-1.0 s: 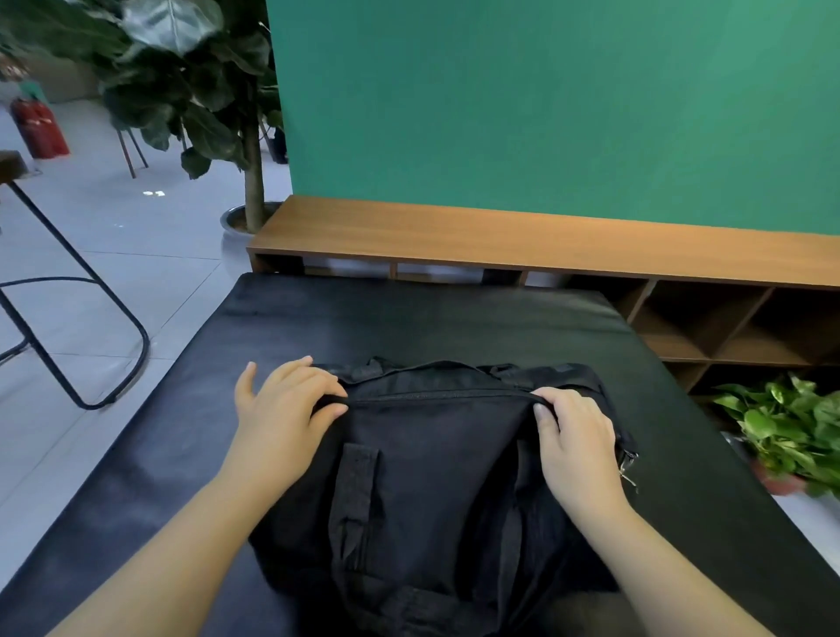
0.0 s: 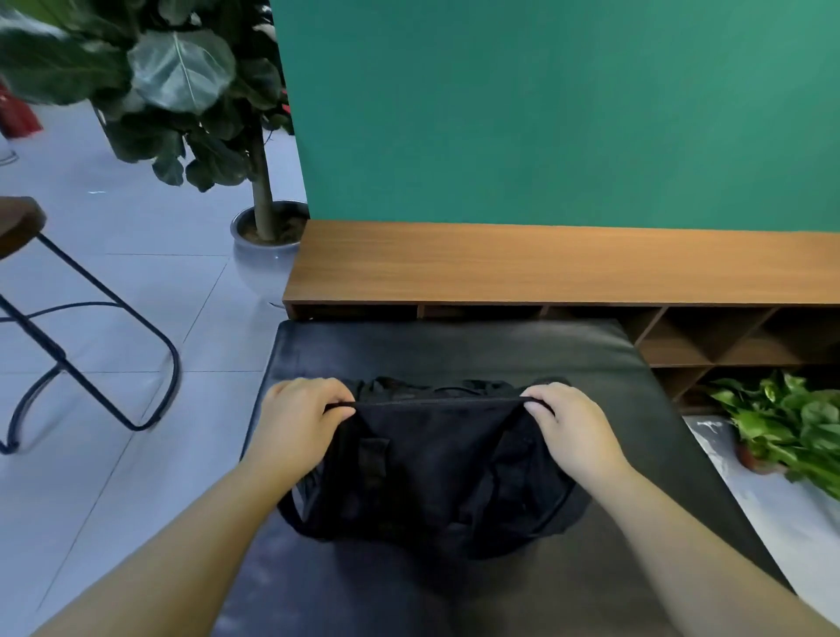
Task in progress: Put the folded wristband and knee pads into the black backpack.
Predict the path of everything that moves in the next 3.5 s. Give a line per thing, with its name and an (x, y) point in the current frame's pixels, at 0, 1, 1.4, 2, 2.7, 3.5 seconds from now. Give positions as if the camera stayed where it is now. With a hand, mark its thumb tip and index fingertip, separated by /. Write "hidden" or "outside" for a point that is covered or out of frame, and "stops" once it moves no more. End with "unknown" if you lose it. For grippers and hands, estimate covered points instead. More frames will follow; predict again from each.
black duffel bag: (433, 462) (365, 396) (305, 367) (243, 306) (342, 222) (355, 235)
left hand: (350, 396)/(353, 399) (258, 322)/(263, 317) (229, 299)/(235, 295) (204, 236)/(203, 232) (298, 169)/(304, 170) (332, 233)/(335, 205)
right hand: (529, 397)/(516, 399) (459, 296)/(450, 294) (402, 286)/(396, 286) (342, 259)/(341, 261) (412, 181)/(413, 182) (385, 242)/(399, 210)

